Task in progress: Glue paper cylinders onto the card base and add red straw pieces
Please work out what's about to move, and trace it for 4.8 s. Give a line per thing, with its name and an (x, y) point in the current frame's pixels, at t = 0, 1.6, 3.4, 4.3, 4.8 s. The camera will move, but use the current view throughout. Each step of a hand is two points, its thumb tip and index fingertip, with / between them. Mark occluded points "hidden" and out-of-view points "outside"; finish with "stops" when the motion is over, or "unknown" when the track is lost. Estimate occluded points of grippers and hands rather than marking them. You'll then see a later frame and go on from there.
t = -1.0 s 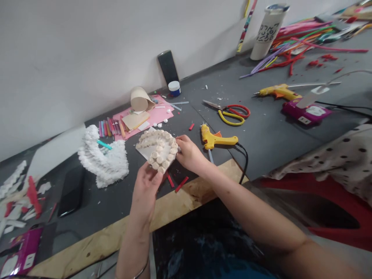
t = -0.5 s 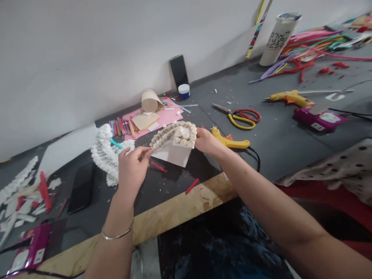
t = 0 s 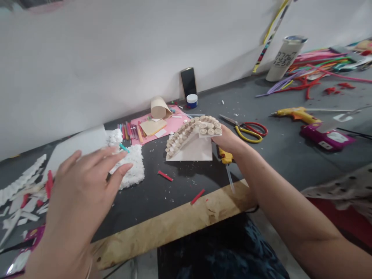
beige paper-cylinder staircase model on white card base: hidden (173, 139) (196, 156) (185, 162) (187, 160)
left hand: (123, 160)/(123, 159) (165, 151)/(167, 147) (149, 162)/(151, 155) (157, 168)/(159, 169) (159, 166)/(161, 167)

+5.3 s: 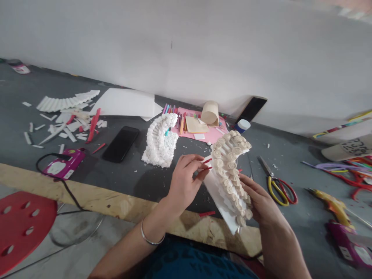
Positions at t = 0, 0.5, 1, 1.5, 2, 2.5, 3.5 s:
beige paper-cylinder staircase model on white card base: (229, 178) (227, 179) (214, 169) (216, 155) (213, 158) (213, 157) (204, 155)
left hand: (205, 170)/(207, 170) (204, 171)/(205, 168) (194, 167)/(191, 154) (201, 159)/(198, 151) (203, 158)/(199, 152) (207, 142)/(203, 135) (209, 149)/(210, 131)
right hand: (239, 182)/(232, 174) (236, 182)/(231, 174) (231, 178)/(227, 172) (229, 171)/(226, 166) (231, 176)/(227, 165) (223, 177)/(219, 172) (215, 149)/(214, 145)

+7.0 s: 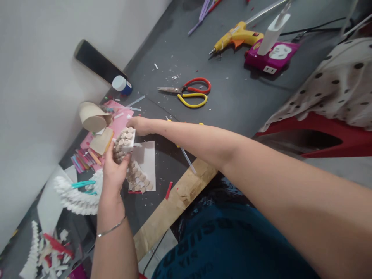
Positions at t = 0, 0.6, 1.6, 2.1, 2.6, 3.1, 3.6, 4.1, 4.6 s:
beige paper-cylinder staircase model on white card base: (135, 160) (137, 168) (144, 171) (144, 172) (144, 172) (144, 172) stops
left hand: (130, 153)/(114, 140) (131, 158)/(114, 143) (131, 162)/(132, 161) (128, 159)/(124, 163) (127, 161)/(123, 164) (127, 161)/(121, 164) (128, 155)/(125, 160) (126, 153)/(127, 158) (123, 151)/(129, 152)
right hand: (133, 132)/(130, 135) (123, 157)/(118, 151) (127, 159)/(123, 157) stops

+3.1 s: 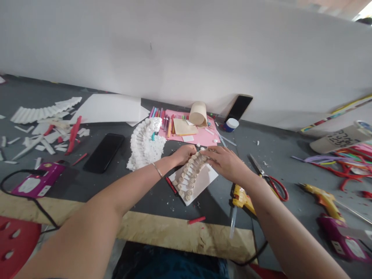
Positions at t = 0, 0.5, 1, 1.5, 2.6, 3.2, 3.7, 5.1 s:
beige paper-cylinder staircase model on white card base: (193, 174) (192, 174) (192, 173) (193, 173) (192, 171) (196, 166) stops
red straw piece: (171, 185) (171, 185) (171, 185) (171, 185) (171, 185) (171, 185) (175, 178) (173, 194)
red straw piece: (196, 220) (196, 220) (196, 220) (196, 220) (196, 220) (196, 220) (196, 213) (218, 166)
left hand: (197, 156)/(193, 153) (199, 154)/(195, 153) (201, 151)/(197, 153) (200, 148)/(199, 152) (201, 148)/(199, 147) (190, 142)/(190, 140) (174, 176)/(174, 168) (178, 197)/(174, 192)
right hand: (209, 159)/(201, 153) (210, 158)/(201, 153) (209, 158)/(201, 153) (209, 158)/(201, 153) (210, 157)/(205, 144) (271, 179)/(258, 166) (207, 211)/(203, 207) (219, 170)/(216, 169)

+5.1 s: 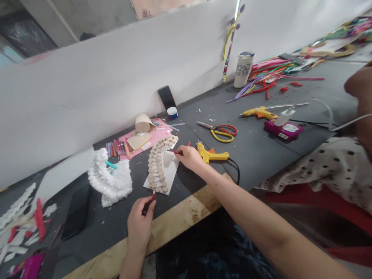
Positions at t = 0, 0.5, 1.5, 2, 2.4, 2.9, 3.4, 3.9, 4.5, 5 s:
red straw piece: (150, 201) (150, 204) (151, 203) (151, 203) (151, 203) (152, 203) (158, 194) stops
left hand: (154, 200)/(154, 199) (154, 202)/(154, 200) (154, 203)/(155, 200) (154, 202)/(154, 200) (154, 203)/(155, 201) (154, 203)/(155, 201) (145, 194)/(146, 191) (165, 152)/(162, 137) stops
right hand: (178, 155)/(177, 156) (175, 155)/(174, 155) (174, 154)/(174, 154) (174, 155)/(173, 154) (173, 154)/(173, 153) (174, 154)/(173, 153) (174, 153)/(172, 152) stops

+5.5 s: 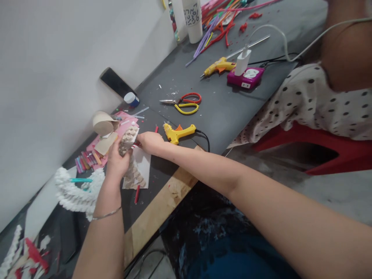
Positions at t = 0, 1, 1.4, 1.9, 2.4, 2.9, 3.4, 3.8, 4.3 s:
right hand: (139, 144)/(139, 145) (141, 146)/(138, 144) (140, 145)/(138, 145) (140, 145)/(138, 146) (139, 146)/(138, 146) (141, 146)/(138, 146) (150, 143)/(144, 144) (147, 145)/(142, 145) (149, 143)/(147, 146)

